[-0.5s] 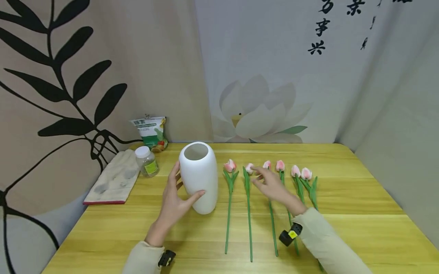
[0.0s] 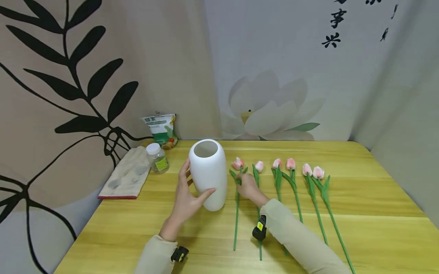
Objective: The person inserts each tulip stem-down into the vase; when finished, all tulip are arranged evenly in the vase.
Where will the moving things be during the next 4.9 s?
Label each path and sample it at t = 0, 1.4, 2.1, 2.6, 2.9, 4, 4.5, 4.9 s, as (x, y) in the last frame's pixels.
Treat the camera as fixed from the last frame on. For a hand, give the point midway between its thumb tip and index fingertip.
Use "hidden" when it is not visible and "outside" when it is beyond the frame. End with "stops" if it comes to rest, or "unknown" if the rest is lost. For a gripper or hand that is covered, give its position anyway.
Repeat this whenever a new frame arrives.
pink tulip: (238, 190) (249, 60) (207, 131) (196, 140) (194, 136) stops
pink tulip: (257, 181) (257, 181) (257, 181) (257, 181) (257, 181) (254, 191) (251, 173) (247, 126)
right hand: (232, 182) (247, 50) (205, 143) (203, 149) (229, 138) (247, 185) (243, 164) (240, 115)

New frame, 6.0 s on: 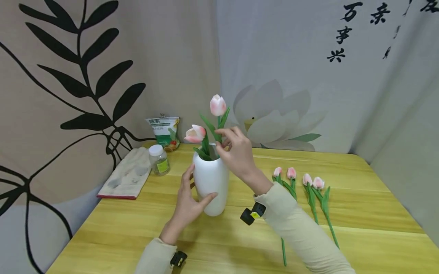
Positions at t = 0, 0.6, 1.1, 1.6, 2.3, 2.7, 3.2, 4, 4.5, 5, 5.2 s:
pink tulip: (279, 180) (279, 180) (279, 180) (279, 180) (277, 195) (273, 178) (283, 132) (243, 102) (200, 137) stops
right hand: (212, 137) (212, 150) (248, 150) (271, 184) (269, 190) (266, 172) (279, 123) (238, 102) (203, 152) (200, 163) (202, 163)

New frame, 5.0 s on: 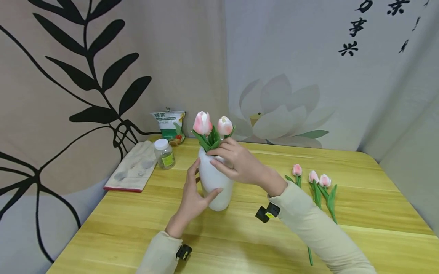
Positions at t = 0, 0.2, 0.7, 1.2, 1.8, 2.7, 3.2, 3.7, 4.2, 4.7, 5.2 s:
pink tulip: (298, 183) (298, 183) (298, 183) (298, 183) (300, 195) (289, 164) (289, 121) (284, 73) (228, 118) (218, 126) (217, 130)
right hand: (206, 159) (208, 159) (274, 156) (297, 183) (291, 189) (279, 156) (282, 112) (277, 67) (220, 131) (218, 145) (222, 149)

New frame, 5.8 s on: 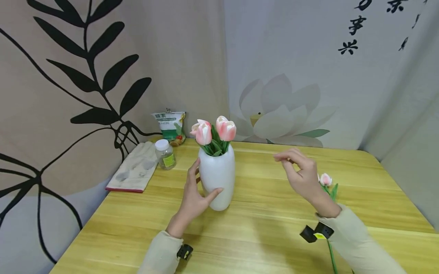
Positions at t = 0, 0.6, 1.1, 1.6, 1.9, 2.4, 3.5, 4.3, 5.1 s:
pink tulip: (331, 253) (331, 253) (320, 202) (314, 186) (306, 158) (282, 113) (249, 83) (219, 125) (215, 129)
right hand: (275, 157) (321, 198) (309, 199) (305, 181) (298, 158) (276, 111) (244, 84) (214, 144) (216, 153)

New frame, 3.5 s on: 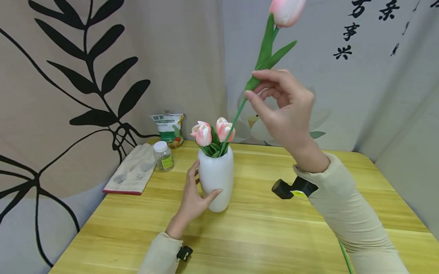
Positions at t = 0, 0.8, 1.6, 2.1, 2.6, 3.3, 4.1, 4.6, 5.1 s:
pink tulip: (251, 85) (219, 126) (215, 131) stops
pink tulip: (344, 253) (344, 253) (344, 253) (344, 253) (344, 253) (327, 207) (307, 154) (278, 80) (246, 89)
right hand: (245, 86) (214, 146) (216, 154) (262, 157) (319, 186) (318, 207) (301, 152) (279, 80) (244, 91)

